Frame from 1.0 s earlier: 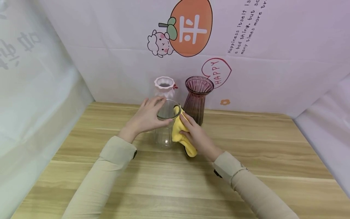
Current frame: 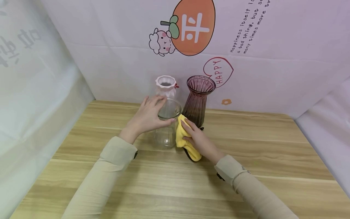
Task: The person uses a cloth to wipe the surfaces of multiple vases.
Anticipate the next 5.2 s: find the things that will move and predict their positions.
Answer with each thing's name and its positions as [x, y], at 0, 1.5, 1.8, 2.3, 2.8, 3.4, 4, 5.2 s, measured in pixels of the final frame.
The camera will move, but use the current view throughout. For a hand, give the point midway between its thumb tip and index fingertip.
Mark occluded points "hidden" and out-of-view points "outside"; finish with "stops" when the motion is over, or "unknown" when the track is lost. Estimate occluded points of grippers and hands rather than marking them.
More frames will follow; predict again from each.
yellow cloth: [186, 139] [182, 133] [181, 134] [185, 140] [182, 132] [185, 140] [181, 132] [180, 132]

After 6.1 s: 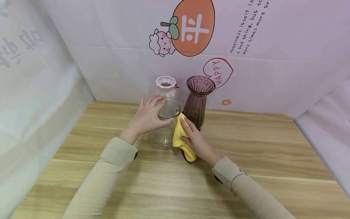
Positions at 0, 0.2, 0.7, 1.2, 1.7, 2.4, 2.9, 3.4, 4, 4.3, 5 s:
yellow cloth: [183, 137] [180, 134] [182, 139] [181, 137] [179, 131] [183, 139] [180, 132] [183, 139] [181, 132] [180, 133] [185, 140]

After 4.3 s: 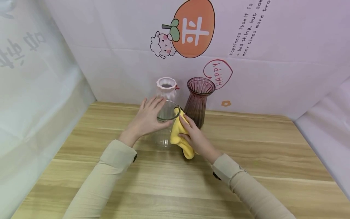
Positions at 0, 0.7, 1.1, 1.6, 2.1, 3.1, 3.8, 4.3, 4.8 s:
clear glass vase: [165, 127] [165, 126] [165, 127] [166, 127] [163, 126] [153, 122] [143, 119] [142, 116] [141, 112]
yellow cloth: [180, 134] [186, 140] [187, 140] [187, 139] [189, 137] [197, 140] [209, 143] [216, 141] [221, 137]
left hand: [172, 110] [173, 109] [173, 108] [173, 108] [170, 108] [156, 105] [146, 102] [144, 99] [141, 94]
right hand: [182, 126] [185, 132] [187, 131] [188, 130] [189, 129] [197, 133] [208, 135] [216, 133] [222, 128]

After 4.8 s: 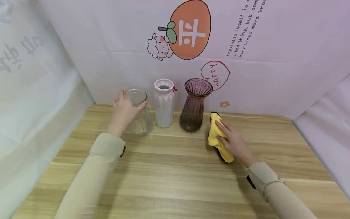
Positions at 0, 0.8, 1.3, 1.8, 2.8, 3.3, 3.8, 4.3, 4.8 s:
yellow cloth: [219, 137] [220, 133] [220, 131] [221, 130] [218, 131] stops
left hand: [139, 96] [138, 91] [137, 81] [179, 80] [199, 88] [202, 88] stops
right hand: [220, 129] [223, 124] [223, 123] stops

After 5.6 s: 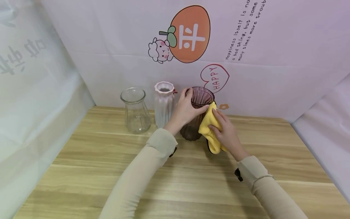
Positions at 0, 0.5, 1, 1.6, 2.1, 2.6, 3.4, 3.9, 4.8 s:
yellow cloth: [211, 128] [208, 129] [202, 132] [201, 133] [204, 136] [208, 144] [207, 141] [208, 131] [208, 142]
right hand: [215, 118] [212, 118] [206, 121] [206, 123] [207, 127] [207, 133] [207, 128] [207, 119] [207, 131]

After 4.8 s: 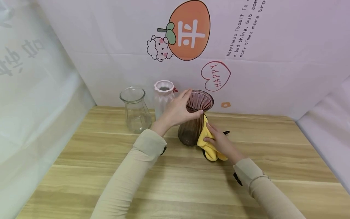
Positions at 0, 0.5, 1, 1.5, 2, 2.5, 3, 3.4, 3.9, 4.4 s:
yellow cloth: [209, 142] [210, 139] [207, 130] [208, 140] [209, 139] [206, 132] [207, 142] [208, 140] [205, 132] [207, 141]
right hand: [209, 130] [209, 126] [207, 120] [208, 129] [208, 126] [207, 120] [207, 128] [207, 126] [208, 118] [208, 128]

